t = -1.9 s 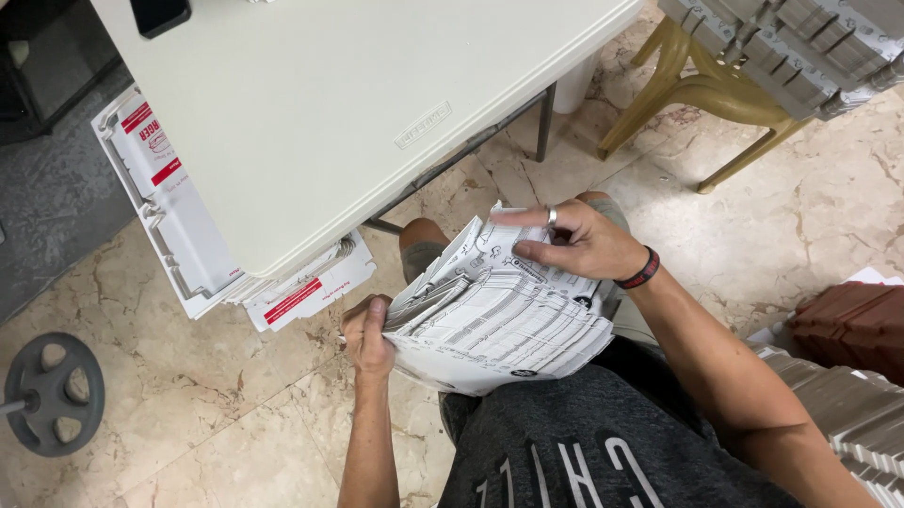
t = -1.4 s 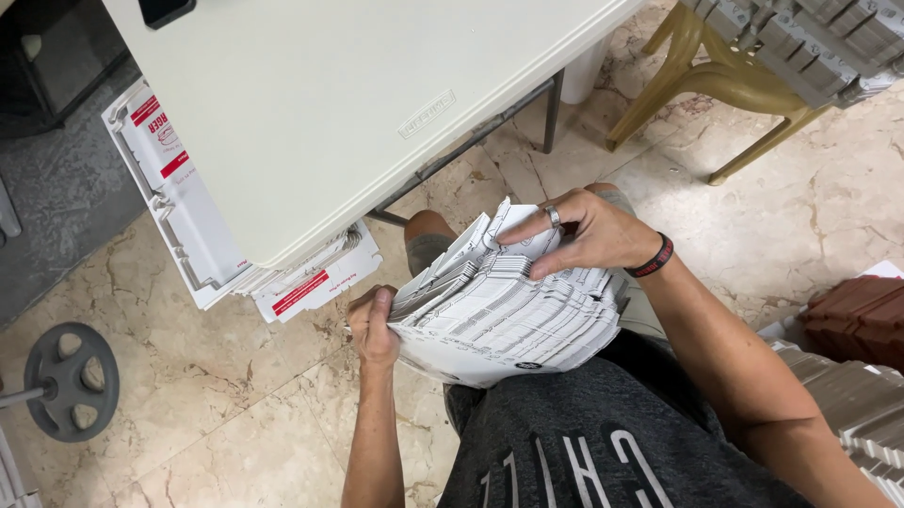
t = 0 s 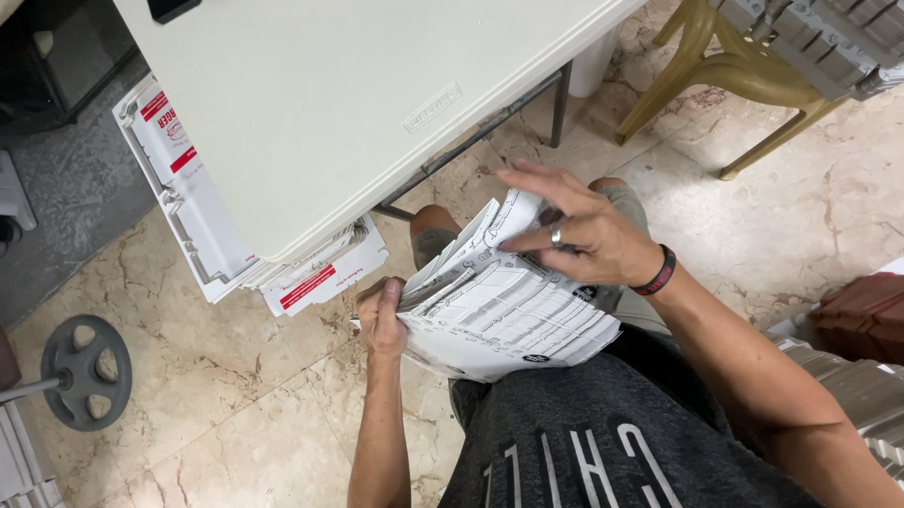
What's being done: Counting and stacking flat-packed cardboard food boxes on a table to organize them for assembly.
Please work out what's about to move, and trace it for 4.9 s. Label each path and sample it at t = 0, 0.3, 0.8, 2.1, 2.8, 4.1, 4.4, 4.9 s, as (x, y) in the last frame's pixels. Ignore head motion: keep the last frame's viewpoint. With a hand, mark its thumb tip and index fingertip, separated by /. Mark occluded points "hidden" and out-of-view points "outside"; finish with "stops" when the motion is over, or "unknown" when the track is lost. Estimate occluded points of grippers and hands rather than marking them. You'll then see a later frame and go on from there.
right hand: (532, 249)/(509, 244) (530, 285)/(507, 252) (529, 276)/(507, 247) (537, 259)/(511, 249) (527, 273)/(503, 245) (521, 261)/(499, 261) (522, 288)/(496, 259) (527, 281)/(501, 257)

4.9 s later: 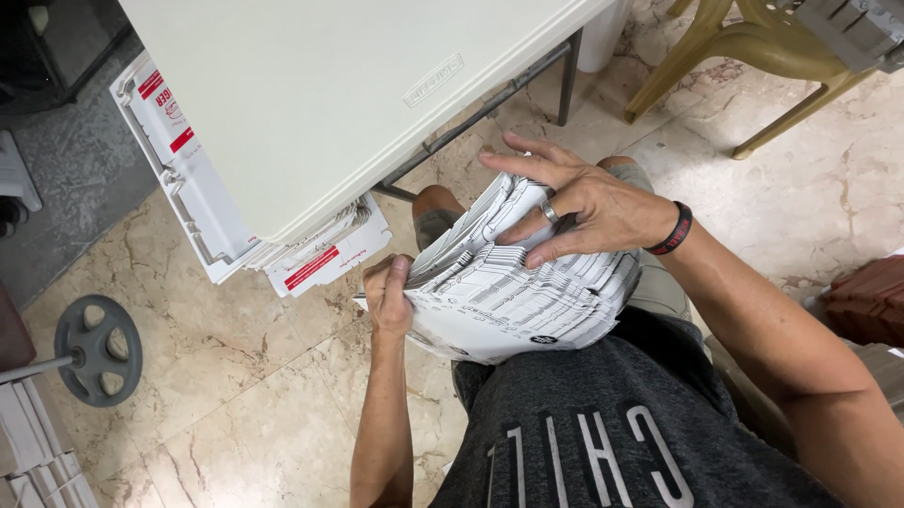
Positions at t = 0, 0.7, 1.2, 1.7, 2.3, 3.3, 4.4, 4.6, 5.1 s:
right hand: (533, 267)/(506, 242) (528, 247)/(500, 241) (525, 268)/(501, 241) (520, 286)/(495, 253) (514, 261)/(488, 232) (512, 266)/(495, 255) (510, 288)/(487, 258) (503, 275)/(489, 256) (504, 269)/(477, 259)

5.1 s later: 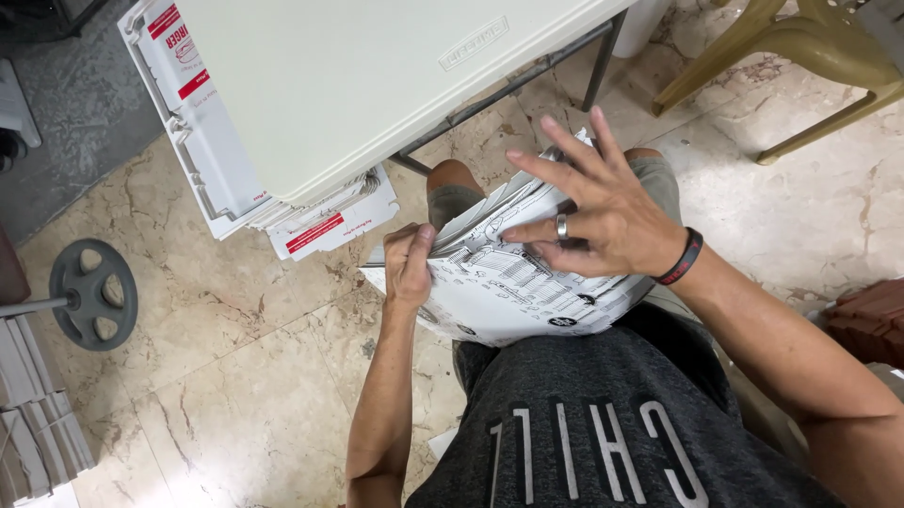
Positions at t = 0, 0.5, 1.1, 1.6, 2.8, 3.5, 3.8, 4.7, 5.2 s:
thick bundle of white Hungry Bar box blanks: (520, 264) (520, 265) (519, 265) (520, 265) (507, 254) (566, 223) (511, 146) (398, 52) (393, 62)
left hand: (426, 231)/(426, 266) (425, 233)/(425, 266) (425, 231)/(427, 268) (426, 232)/(426, 267) (525, 204)/(516, 177) (456, 243)/(426, 218) (345, 205)/(301, 175) (258, 75)/(197, 59) outside
right hand: (529, 250)/(503, 237) (528, 270)/(506, 239) (518, 253)/(498, 245) (519, 274)/(503, 244) (595, 213)/(631, 149) (656, 191)/(662, 145) (619, 84)/(621, 23) outside outside

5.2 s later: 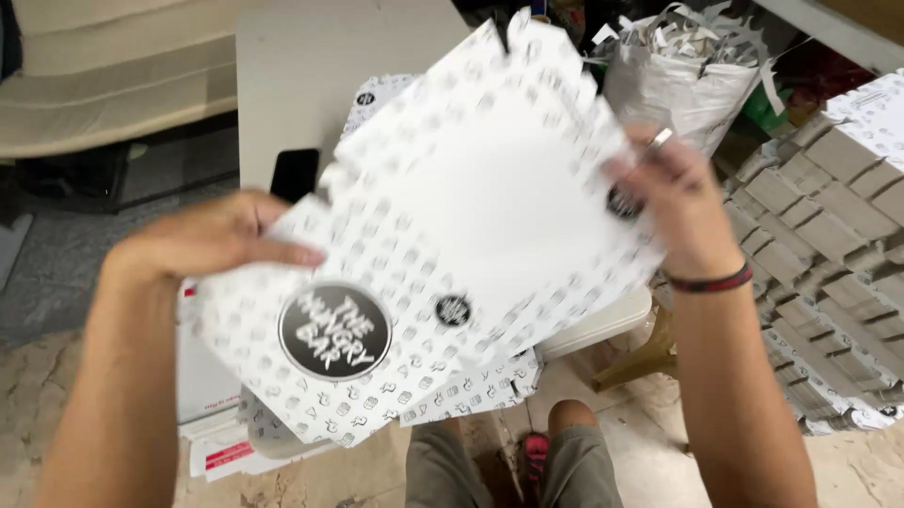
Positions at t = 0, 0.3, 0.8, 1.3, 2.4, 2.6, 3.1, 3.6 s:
thin bundle of white Hungry Bar box blanks: (431, 240) (422, 48) (465, 123) (460, 127) (462, 104) (516, 128) (480, 398) (471, 302)
left hand: (316, 260)/(324, 264) (428, 95)/(414, 90) (413, 160)/(411, 171) (378, 158)/(355, 146) (371, 143)/(329, 130) (337, 226)/(380, 206) (431, 446)/(422, 408) (291, 326)/(321, 281)
right hand: (621, 159)/(609, 141) (704, 151)/(657, 151) (572, 145)/(589, 154) (562, 144)/(593, 139) (555, 82)/(556, 86) (599, 169)/(587, 176) outside (652, 296)/(746, 196)

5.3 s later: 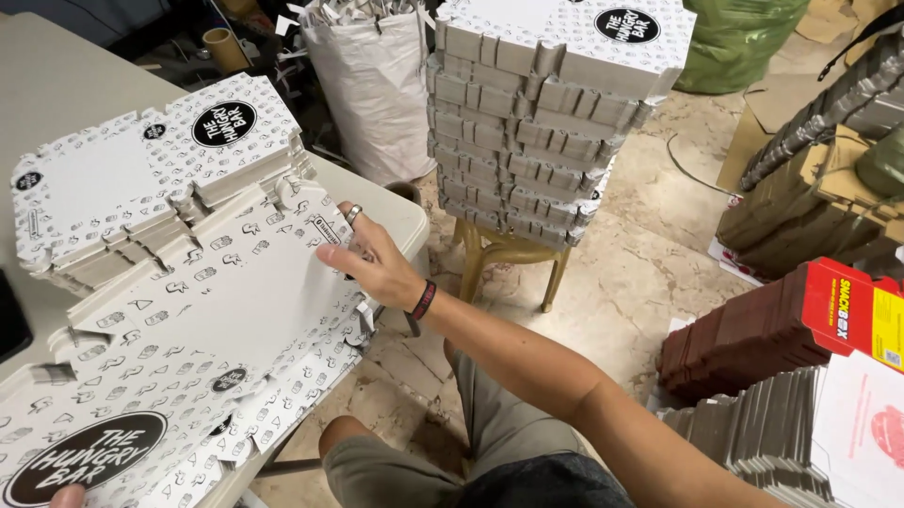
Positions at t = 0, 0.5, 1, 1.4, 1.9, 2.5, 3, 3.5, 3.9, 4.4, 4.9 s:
thin bundle of white Hungry Bar box blanks: (184, 353) (352, 320) (533, 403) (494, 455) (450, 474) (448, 498) (447, 489) (444, 481) stops
right hand: (329, 250)/(325, 235) (514, 306)/(512, 293) (620, 349)/(625, 294) (506, 332)/(531, 357) (419, 400)/(450, 378) (423, 433)/(402, 424) (455, 465)/(445, 473) (446, 432)/(426, 442) (465, 468)/(434, 451) (447, 442)/(416, 442) (459, 476)/(428, 456)

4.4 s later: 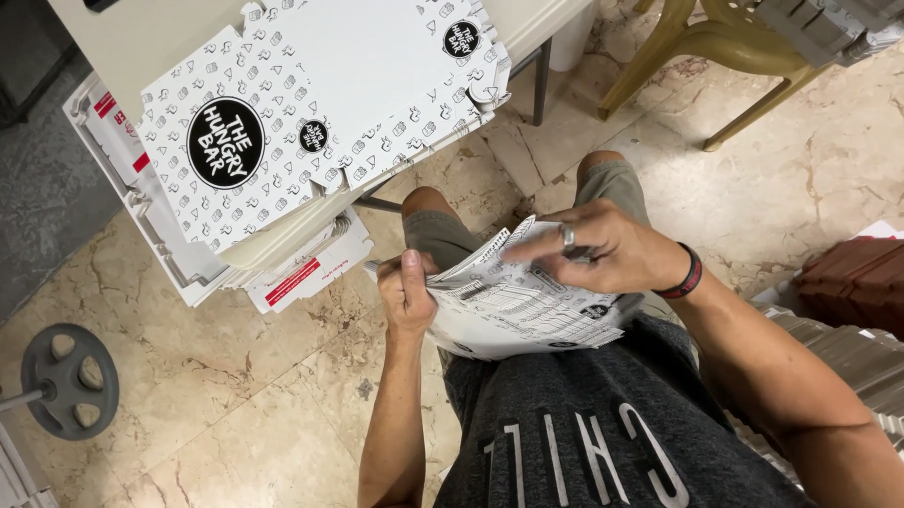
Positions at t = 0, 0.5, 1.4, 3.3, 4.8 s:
thin bundle of white Hungry Bar box blanks: (517, 299) (519, 298) (518, 293) outside outside
left hand: (408, 252)/(438, 287) (410, 248)/(442, 283) (413, 245)/(443, 279) outside unknown
right hand: (543, 267)/(509, 253) (543, 306)/(517, 272) (532, 307)/(513, 268) outside (811, 79)/(823, 34)

